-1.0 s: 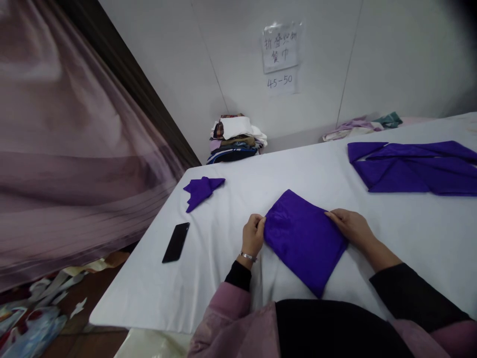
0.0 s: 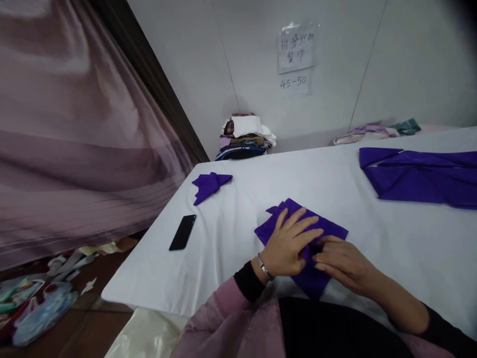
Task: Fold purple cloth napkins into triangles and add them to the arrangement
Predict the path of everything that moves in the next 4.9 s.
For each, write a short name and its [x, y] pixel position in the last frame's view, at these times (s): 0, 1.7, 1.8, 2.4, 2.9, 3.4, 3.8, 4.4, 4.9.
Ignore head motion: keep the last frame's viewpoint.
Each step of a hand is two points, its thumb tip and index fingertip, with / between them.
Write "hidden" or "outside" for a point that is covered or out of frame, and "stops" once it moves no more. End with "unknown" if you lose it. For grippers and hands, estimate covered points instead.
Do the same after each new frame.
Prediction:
purple cloth napkin: [307, 243] [313, 225] [316, 223] [308, 233] [324, 253] [317, 241] [309, 226] [307, 222] [308, 222]
left hand: [303, 253]/[321, 232] [244, 226]/[252, 211] [266, 268]/[280, 242] [260, 271]/[265, 269] [263, 282]/[268, 286] [251, 246]/[255, 247] [251, 216]/[252, 221] [247, 210]/[249, 215] [247, 211]/[247, 213]
right hand: [320, 266]/[312, 264] [349, 288]/[329, 287] [302, 271]/[286, 274] [340, 275]/[322, 261] unknown

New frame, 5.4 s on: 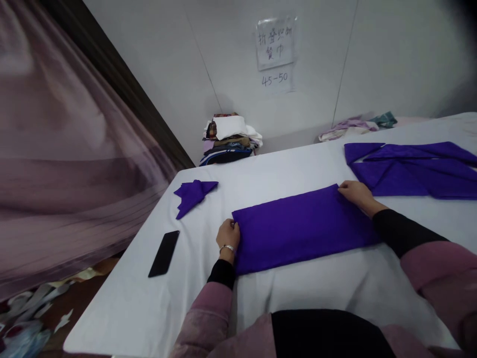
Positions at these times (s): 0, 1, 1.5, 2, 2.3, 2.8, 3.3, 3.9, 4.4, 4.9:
purple cloth napkin: [298, 227] [306, 228] [307, 228] [308, 227] [305, 227] [303, 232] [305, 237] stops
left hand: [236, 223]/[235, 222] [239, 223]/[236, 217] [240, 224]/[239, 220] [240, 229]/[235, 225] [241, 250]/[237, 243] [239, 263]/[234, 254] [269, 255]/[267, 241] [288, 254]/[280, 235] [291, 257]/[282, 237] [294, 258]/[284, 237]
right hand: [341, 190]/[338, 190] [343, 190]/[343, 190] [343, 189]/[345, 189] [346, 194]/[349, 188] [362, 213]/[363, 204] [381, 235]/[379, 224] [316, 253]/[307, 232] [338, 250]/[339, 227] [311, 252]/[308, 225] [332, 246]/[322, 236]

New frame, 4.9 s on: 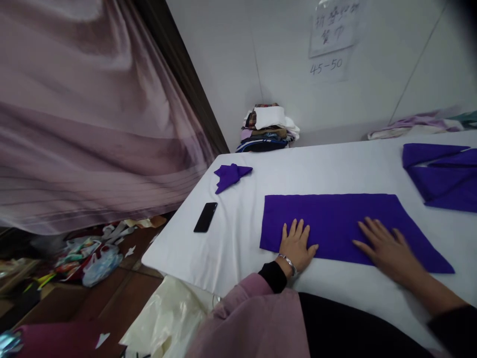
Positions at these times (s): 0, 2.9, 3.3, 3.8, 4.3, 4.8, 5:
purple cloth napkin: [341, 228] [341, 228] [341, 228] [341, 228] [331, 221] stops
left hand: [319, 246]/[311, 226] [298, 225]/[290, 209] [298, 208]/[290, 198] unknown
right hand: [362, 246]/[352, 236] [352, 240]/[350, 218] [293, 215]/[296, 201] [396, 199]/[398, 196] [391, 197]/[388, 200] [386, 193]/[385, 198] [387, 193]/[386, 195]

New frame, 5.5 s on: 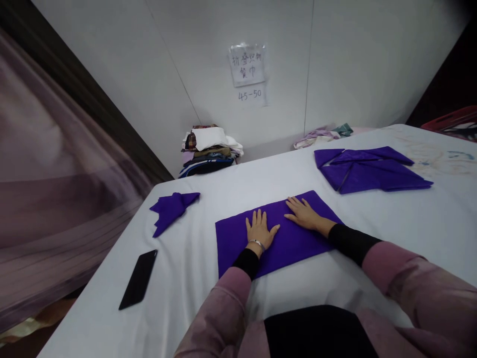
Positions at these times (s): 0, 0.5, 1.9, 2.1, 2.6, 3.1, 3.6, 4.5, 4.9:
left hand: [279, 225]/[266, 212] [277, 224]/[265, 212] [272, 263]/[254, 245] [238, 279]/[221, 264] [261, 243]/[247, 227] unknown
right hand: [285, 216]/[283, 203] [302, 210]/[302, 198] [303, 248]/[294, 229] [304, 249]/[294, 231] [300, 248]/[294, 227] [280, 244]/[276, 223] [283, 208]/[283, 196] [273, 231]/[269, 215] [274, 230]/[269, 216]

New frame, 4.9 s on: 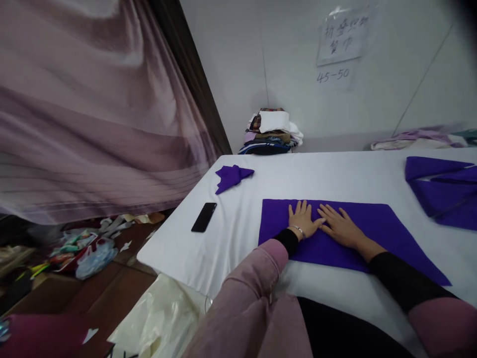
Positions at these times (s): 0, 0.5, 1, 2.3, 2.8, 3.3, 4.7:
left hand: [323, 218]/[309, 205] [260, 206]/[248, 200] [286, 238]/[278, 221] [286, 235]/[276, 218] [292, 231]/[286, 215] [266, 230]/[265, 218] [288, 236]/[285, 219]
right hand: [318, 226]/[315, 211] [316, 227]/[315, 210] [292, 247]/[292, 225] [383, 244]/[393, 229] [308, 234]/[312, 216] [376, 244]/[383, 228] [319, 235]/[321, 218]

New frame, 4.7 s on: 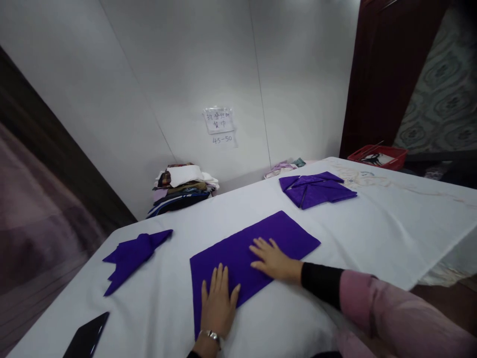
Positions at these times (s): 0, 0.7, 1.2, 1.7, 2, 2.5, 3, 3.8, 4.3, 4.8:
left hand: [231, 287]/[223, 269] [194, 317]/[198, 297] [228, 273]/[216, 261] [224, 265]/[214, 256] [232, 251]/[221, 243] [232, 252]/[222, 244] [206, 259]/[194, 255] unknown
right hand: [254, 263]/[252, 246] [289, 247]/[288, 230] [256, 260]/[255, 243] [288, 237]/[286, 223] [240, 253]/[238, 237] [273, 221]/[274, 212] [275, 220]/[276, 211] [277, 222]/[279, 213] [263, 268]/[257, 248] [304, 254]/[296, 247]

